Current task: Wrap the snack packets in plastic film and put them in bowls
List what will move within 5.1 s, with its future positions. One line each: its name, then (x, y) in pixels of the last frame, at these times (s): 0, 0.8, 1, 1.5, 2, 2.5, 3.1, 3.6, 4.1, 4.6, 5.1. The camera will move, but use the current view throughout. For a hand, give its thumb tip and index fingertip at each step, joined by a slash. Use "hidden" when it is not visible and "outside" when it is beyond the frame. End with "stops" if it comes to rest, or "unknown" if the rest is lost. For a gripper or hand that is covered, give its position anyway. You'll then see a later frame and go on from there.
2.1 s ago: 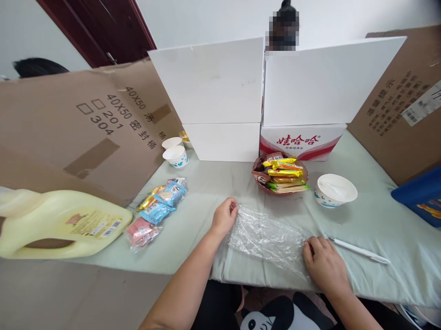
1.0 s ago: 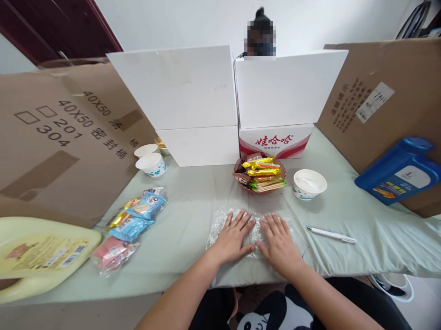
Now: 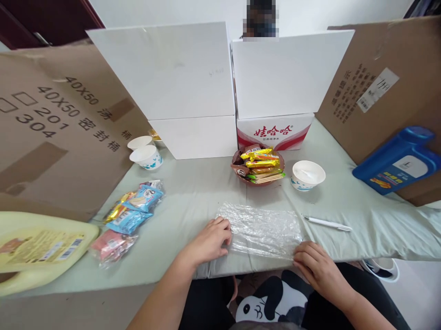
clear plastic film sheet: (262, 232) (260, 227) (259, 226) (260, 225) (262, 225) (280, 246) (273, 230) (273, 228) (273, 227) (272, 232) (273, 234)
left hand: (227, 250)/(227, 247) (224, 220)/(226, 222) (226, 215)/(227, 216) (229, 214)/(229, 209) (248, 233)/(246, 213) (274, 256)/(274, 246) (255, 255)/(271, 255) (269, 244)/(270, 242) (269, 247)/(272, 239) (274, 268)/(270, 250) (268, 249)/(269, 251)
right hand: (295, 266)/(292, 261) (296, 229)/(295, 230) (291, 225)/(291, 225) (290, 223)/(293, 216) (273, 254)/(279, 222) (313, 293)/(302, 291) (271, 214)/(268, 212) (272, 210)/(270, 207) (297, 242)/(295, 250) (285, 257)/(280, 256) (284, 256)/(273, 250)

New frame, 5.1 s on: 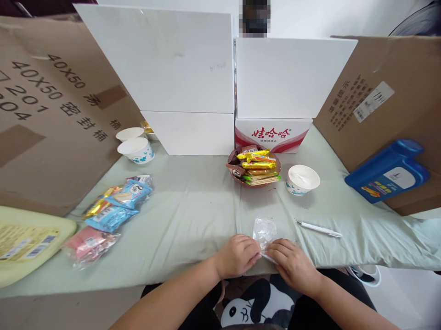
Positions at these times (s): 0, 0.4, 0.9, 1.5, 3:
clear plastic film sheet: (265, 238) (260, 235) (264, 233) (264, 228) (261, 230)
left hand: (259, 254)/(260, 255) (258, 241)/(255, 227) (252, 241)/(262, 234) (261, 249)/(268, 241) (240, 232)/(246, 230)
right hand: (275, 261)/(264, 254) (269, 235)/(266, 235) (272, 227)/(273, 232) (273, 225)/(275, 229) (266, 235)/(260, 225)

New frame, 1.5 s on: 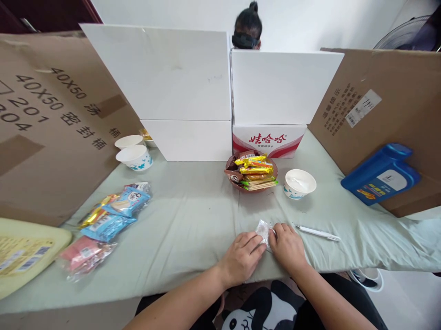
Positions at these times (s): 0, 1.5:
left hand: (260, 255)/(268, 246) (239, 238)/(245, 235)
right hand: (272, 230)/(274, 234) (266, 240)/(260, 230)

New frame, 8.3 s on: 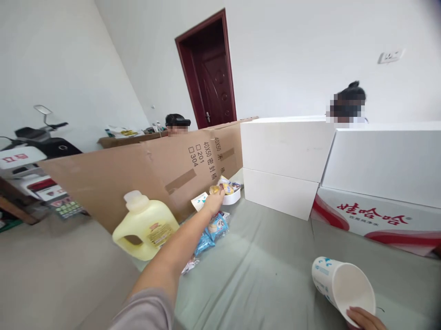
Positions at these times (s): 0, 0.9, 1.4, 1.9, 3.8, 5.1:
clear plastic film sheet: hidden (235, 187) (235, 187) (235, 187) (244, 192) outside
blue and yellow snack packets: hidden (235, 188) (235, 188) (235, 188) (244, 190) outside
white square bowl: (230, 193) (273, 297) (270, 290) (265, 263) (324, 249) (324, 249)
bunch of assorted wrapped snacks: (225, 188) (271, 286) (271, 282) (250, 262) (235, 258) (235, 258)
white paper bowl with blue print: (370, 292) (390, 287) stops
left hand: (221, 200)/(225, 192) (273, 307)/(264, 244) outside/(280, 269) (257, 305)/(246, 245) (245, 196)/(243, 191) outside

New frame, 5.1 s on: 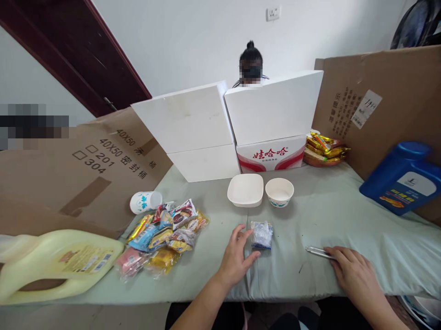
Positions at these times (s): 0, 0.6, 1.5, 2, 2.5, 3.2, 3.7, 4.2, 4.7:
clear plastic film sheet: (261, 235) (264, 237) (251, 237) (259, 237) (266, 235) (264, 239) (247, 236) (257, 234) (262, 258)
blue and yellow snack packets: (261, 237) (265, 238) (256, 237) (257, 237) (257, 238) (264, 240) (232, 206) (245, 192) (245, 192)
white and metal tongs: (329, 256) (303, 234) (323, 245) stops
left hand: (257, 252)/(253, 231) (252, 243)/(257, 227) (232, 236)/(233, 236) (244, 241)/(250, 238) (256, 263)/(258, 266) (261, 248)/(267, 226) (235, 211)/(233, 196) (258, 247)/(262, 238) (248, 246)/(254, 235)
right hand: (334, 259)/(325, 250) (312, 237)/(295, 230) (286, 239)/(283, 241) (279, 236)/(276, 235) (273, 252)/(263, 245) (272, 251)/(269, 232) (276, 246)/(271, 243) (266, 266)/(267, 254) (255, 264)/(248, 251)

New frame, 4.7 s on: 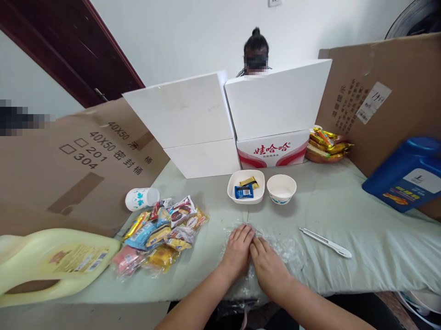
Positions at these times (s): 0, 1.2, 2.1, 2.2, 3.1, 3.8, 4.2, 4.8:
clear plastic film sheet: (265, 257) (261, 246) (263, 246) (263, 247) (255, 248) (265, 249) (266, 252) (256, 253)
left hand: (249, 244)/(255, 233) (225, 261)/(226, 265) (257, 266)/(262, 241) (256, 266)/(263, 242) (233, 224)/(234, 228) (225, 226)/(226, 228) (236, 231)/(237, 227) (242, 253)/(241, 230)
right hand: (257, 261)/(249, 248) (304, 272)/(304, 277) (299, 239)/(296, 231) (293, 238)/(294, 226) (280, 248)/(276, 241) (284, 236)/(285, 238) (289, 241)/(284, 234) (279, 297)/(268, 257)

